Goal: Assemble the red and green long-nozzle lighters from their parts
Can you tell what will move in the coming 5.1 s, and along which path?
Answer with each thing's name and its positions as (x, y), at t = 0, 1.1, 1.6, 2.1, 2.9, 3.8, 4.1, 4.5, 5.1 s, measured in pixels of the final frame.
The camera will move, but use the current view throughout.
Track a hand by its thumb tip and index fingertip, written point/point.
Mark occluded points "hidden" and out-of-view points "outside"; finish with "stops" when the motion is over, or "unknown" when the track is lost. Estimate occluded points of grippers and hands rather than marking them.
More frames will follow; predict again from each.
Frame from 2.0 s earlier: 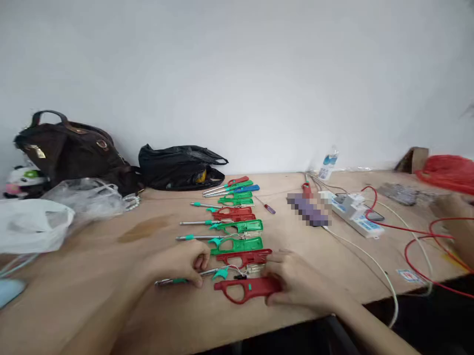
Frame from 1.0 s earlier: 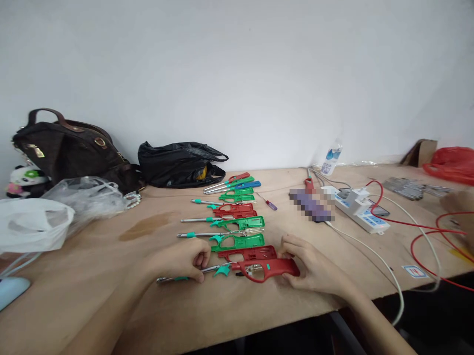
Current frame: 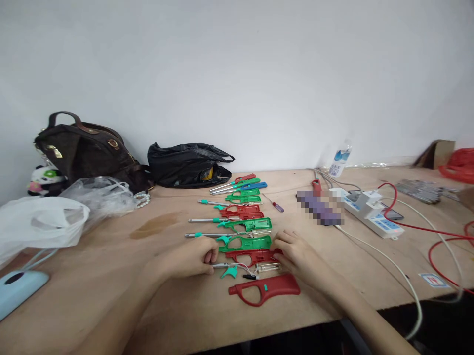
red lighter shell half with teal switch: (267, 288) (267, 288) (267, 288) (267, 288) (274, 277) (265, 293) stops
metal nozzle with wired igniter and fuel tank: (220, 265) (223, 267) (225, 266) (224, 266) (224, 265) (224, 265) (236, 265) (227, 265) (227, 251)
left hand: (206, 273)/(209, 266) (217, 279)/(216, 274) (217, 264)/(215, 267) (218, 257)/(216, 264) (250, 277)/(256, 289) (240, 273)/(251, 272) (230, 253)/(231, 261) unknown
right hand: (276, 252)/(273, 257) (271, 274)/(268, 272) (277, 253)/(276, 262) (271, 254)/(273, 261) (300, 247)/(300, 255) (286, 286)/(285, 292) (278, 267)/(277, 274) (274, 270)/(272, 268) (274, 254)/(275, 256)

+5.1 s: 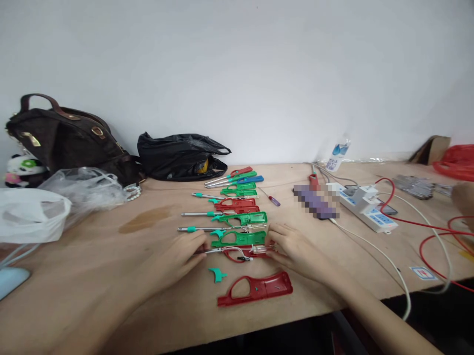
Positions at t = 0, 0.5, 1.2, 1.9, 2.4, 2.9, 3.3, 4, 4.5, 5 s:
teal plastic trigger: (218, 274) (218, 274) (218, 274) (218, 274) (218, 274) (218, 274) (218, 274) (218, 274) (219, 275) (233, 261)
left hand: (203, 247)/(202, 255) (204, 247)/(206, 254) (205, 248)/(206, 256) (229, 248)/(234, 249) (242, 248)/(248, 250) (244, 250)/(251, 250) (244, 252)/(255, 251) (227, 253)/(226, 258) (211, 265)/(210, 276) (227, 253)/(227, 262)
right hand: (268, 249)/(269, 252) (268, 247)/(268, 248) (268, 247)/(268, 249) (267, 248)/(266, 250) (269, 249)/(264, 251) (268, 248)/(265, 253) (268, 249)/(265, 254) (262, 254)/(252, 254) (255, 261)/(254, 258) (254, 254)/(257, 257)

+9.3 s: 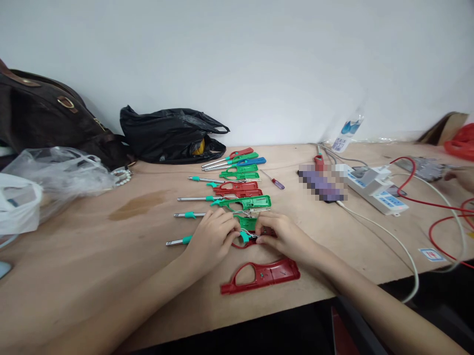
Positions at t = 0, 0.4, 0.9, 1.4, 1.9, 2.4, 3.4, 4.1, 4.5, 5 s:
left hand: (236, 229)/(236, 238) (238, 228)/(237, 237) (238, 228)/(238, 236) (240, 228)/(239, 235) (240, 228)/(239, 235) (240, 228)/(238, 236) (240, 233)/(240, 241) (236, 250)/(241, 246) (238, 248)/(241, 245) (231, 245)/(236, 236)
right hand: (260, 239)/(260, 239) (259, 238)/(261, 239) (259, 240)/(260, 240) (262, 238)/(258, 242) (260, 238)/(258, 241) (260, 241)/(256, 248) (261, 237)/(253, 239) (257, 240)/(247, 245) (254, 248)/(247, 244) (252, 248)/(245, 241)

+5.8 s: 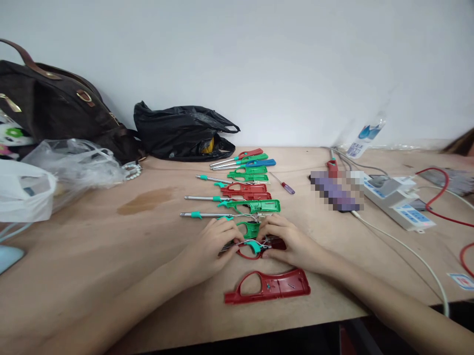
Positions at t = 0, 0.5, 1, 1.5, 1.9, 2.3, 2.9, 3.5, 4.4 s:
metal nozzle with wired igniter and fuel tank: (228, 248) (228, 241) (231, 238) (234, 237) stops
left hand: (236, 244)/(244, 248) (235, 237)/(244, 240) (239, 237)/(249, 236) (239, 235)/(247, 237) (237, 237)/(244, 237) (237, 238)/(244, 236) (239, 237)/(242, 239) (239, 235)/(240, 241) (239, 234)/(248, 239)
right hand: (262, 253)/(260, 246) (258, 235)/(253, 240) (255, 237)/(250, 237) (251, 236)/(252, 240) (252, 233)/(253, 240) (252, 232)/(253, 240) stops

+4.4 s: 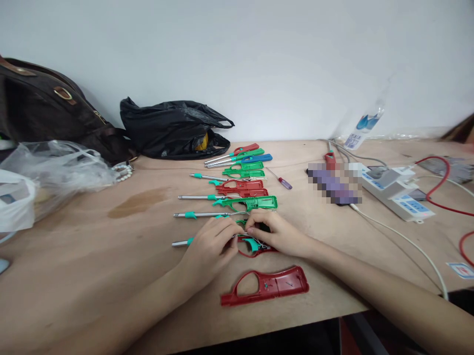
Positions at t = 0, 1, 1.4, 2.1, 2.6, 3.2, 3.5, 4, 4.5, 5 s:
left hand: (234, 235)/(243, 239) (233, 235)/(241, 239) (234, 234)/(242, 239) (234, 235)/(240, 242) (236, 237)/(242, 243) (244, 235)/(242, 243) stops
right hand: (247, 229)/(249, 238) (249, 233)/(249, 238) (248, 232)/(251, 240) (251, 234)/(250, 244) (253, 236)/(253, 241) (254, 236)/(253, 241) (254, 236)/(253, 242) (255, 235)/(257, 243) stops

